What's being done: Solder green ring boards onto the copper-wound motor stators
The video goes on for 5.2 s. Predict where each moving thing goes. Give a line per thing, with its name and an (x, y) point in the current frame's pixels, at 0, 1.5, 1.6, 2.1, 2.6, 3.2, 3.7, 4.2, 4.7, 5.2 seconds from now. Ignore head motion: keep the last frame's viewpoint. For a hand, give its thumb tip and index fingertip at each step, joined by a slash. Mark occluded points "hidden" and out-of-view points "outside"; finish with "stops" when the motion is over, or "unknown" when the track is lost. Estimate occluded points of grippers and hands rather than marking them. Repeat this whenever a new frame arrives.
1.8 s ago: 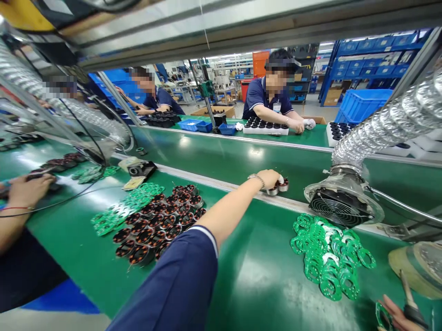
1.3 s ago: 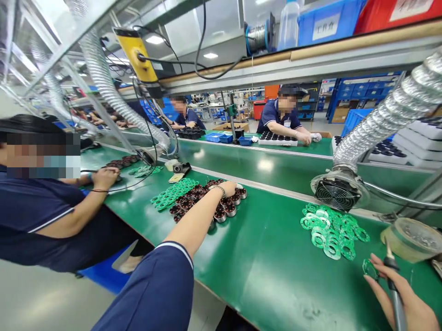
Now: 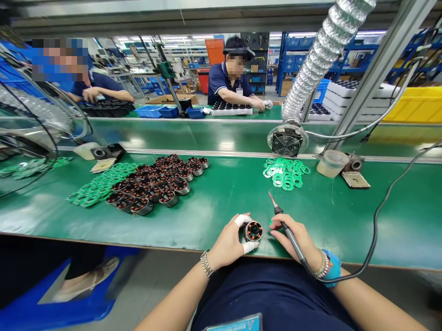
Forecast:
soldering iron: (290, 234) (316, 232) (315, 231) (318, 231) (318, 230) (311, 226) (306, 219) (282, 220) (279, 220) (293, 217)
copper-wound motor stator: (253, 232) (257, 224) (257, 223) (258, 224) (257, 224) (266, 228) stops
green ring circuit board: hidden (275, 223) (275, 223) (275, 223) (275, 223) (288, 222) (282, 221) (267, 220) (266, 226) (265, 228)
left hand: (256, 244)/(255, 225) (259, 233)/(262, 214) (259, 233)/(262, 214) (259, 232)/(262, 215) (259, 233)/(262, 215) (269, 239)/(266, 219) (269, 239)/(265, 220) (269, 237)/(265, 218) (267, 236)/(267, 224) (266, 237)/(267, 227)
right hand: (275, 232)/(273, 222) (296, 230)/(290, 228) (296, 230)/(290, 228) (298, 229)/(292, 225) (299, 226)/(294, 219) (291, 222)/(291, 211) (287, 225)/(288, 207) (264, 229)/(265, 209) (264, 238)/(262, 217) (275, 221)/(275, 207)

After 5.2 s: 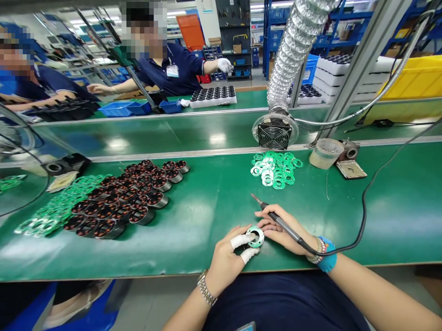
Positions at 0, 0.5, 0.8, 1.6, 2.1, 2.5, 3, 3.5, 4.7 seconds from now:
soldering iron: (283, 225) (285, 226) (282, 240) (273, 238) (264, 234) (291, 241) (297, 233) (275, 236) (269, 237)
left hand: (256, 249)/(256, 238) (255, 249)/(255, 237) (256, 249)/(256, 238) (244, 236)/(246, 237) (249, 234)/(245, 234) (247, 232)/(244, 232) (247, 231)/(244, 233) (246, 231)/(244, 232) (252, 241)/(249, 238)
right hand: (264, 232)/(263, 215) (268, 223)/(266, 215) (271, 235)/(262, 230) (257, 245)/(250, 229) (251, 230)/(244, 229) (269, 236)/(261, 231) (274, 232)/(267, 232) (261, 240)/(251, 228) (252, 234)/(244, 227)

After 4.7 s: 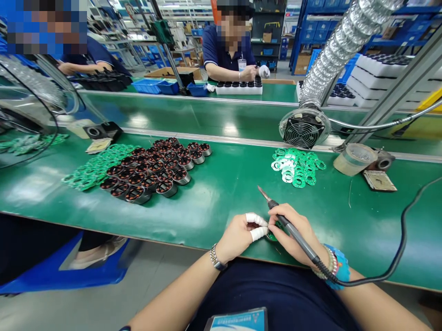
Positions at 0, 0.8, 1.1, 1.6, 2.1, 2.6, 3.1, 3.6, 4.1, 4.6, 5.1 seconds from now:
soldering iron: (294, 232) (330, 252) (327, 253) (320, 242) (302, 240) (295, 238) (313, 246) (336, 262) (335, 256) (303, 238) (303, 236)
left hand: (273, 232)/(269, 229) (268, 232)/(263, 233) (269, 233)/(264, 233) (268, 233)/(263, 233) (271, 249)/(271, 247) (273, 236)/(269, 234) (271, 238)/(269, 242) (272, 237)/(269, 242) (272, 237)/(269, 242) (273, 239)/(269, 240) (258, 245)/(269, 238)
right hand: (275, 225)/(269, 217) (301, 242)/(292, 236) (300, 245)/(290, 242) (296, 235)/(287, 227) (284, 237)/(278, 222) (278, 229)/(272, 223) (291, 236)/(285, 230) (310, 254)/(300, 249) (311, 249)/(302, 240) (282, 239)/(279, 222) (281, 240)/(279, 223)

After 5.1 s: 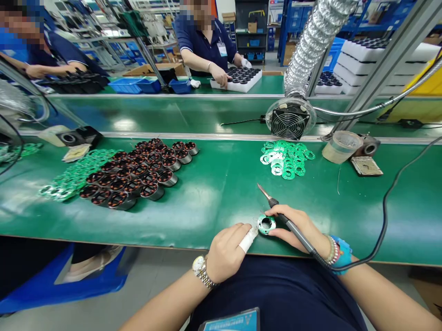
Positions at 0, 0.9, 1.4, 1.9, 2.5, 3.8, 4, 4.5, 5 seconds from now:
left hand: (248, 239)/(259, 232) (257, 229)/(257, 237) (260, 232)/(262, 233) (259, 243)/(267, 233) (269, 236)/(268, 211) (269, 236)/(266, 216) (270, 237)/(264, 219) (248, 235)/(257, 228) (254, 225)/(253, 237)
right hand: (270, 232)/(267, 215) (270, 232)/(268, 216) (270, 233)/(268, 216) (270, 232)/(268, 217) (279, 229)/(278, 208) (279, 229)/(278, 208) (279, 231)/(278, 210) (272, 235)/(266, 218) (272, 234)/(267, 218)

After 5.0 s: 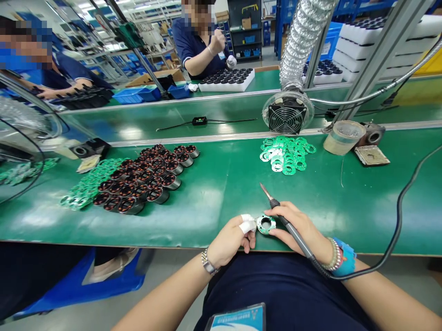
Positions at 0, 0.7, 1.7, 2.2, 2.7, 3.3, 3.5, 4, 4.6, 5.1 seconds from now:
soldering iron: (291, 229) (290, 229) (291, 228) (287, 238) stops
left hand: (255, 223)/(255, 235) (258, 224)/(253, 230) (261, 217)/(257, 214) (258, 234)/(264, 225) (258, 228)/(259, 225) (260, 222)/(260, 231) (257, 228)/(259, 224) (262, 223)/(257, 228) (260, 225)/(260, 226) (267, 221)/(262, 213)

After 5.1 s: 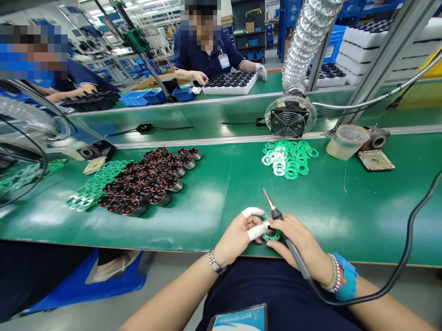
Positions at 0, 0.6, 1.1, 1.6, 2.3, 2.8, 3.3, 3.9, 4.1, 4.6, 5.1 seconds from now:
soldering iron: (290, 244) (308, 235) (342, 195) (338, 183) (285, 175) (285, 204) (289, 221) (283, 222) (285, 226) (323, 216) (319, 217)
copper-wound motor stator: (271, 234) (270, 237) (258, 190) (232, 119) (192, 129) stops
green ring circuit board: (271, 234) (271, 235) (257, 188) (232, 117) (190, 126) stops
copper-wound motor stator: hidden hidden hidden hidden (170, 181) (183, 161) (242, 221) (247, 223) (253, 224) (252, 216) (252, 215)
green ring circuit board: hidden hidden hidden hidden hidden hidden (277, 217) (271, 222) (269, 224) (275, 215) (275, 215)
left hand: (269, 227)/(264, 218) (265, 240)/(263, 218) (266, 205)/(263, 189) (240, 127)/(231, 123) (173, 180)/(167, 169) (193, 161)/(191, 159) (240, 236)/(242, 213) (253, 236)/(249, 213) (252, 232)/(254, 214) (252, 224)/(257, 209) (252, 223)/(256, 208)
right hand: (271, 241)/(268, 227) (285, 230)/(284, 214) (317, 188)/(321, 176) (320, 181)/(325, 171) (278, 175)/(273, 169) (279, 203)/(273, 197) (278, 223)/(271, 212) (269, 219)/(264, 209) (274, 220)/(268, 214) (301, 214)/(295, 210) (297, 217)/(291, 214)

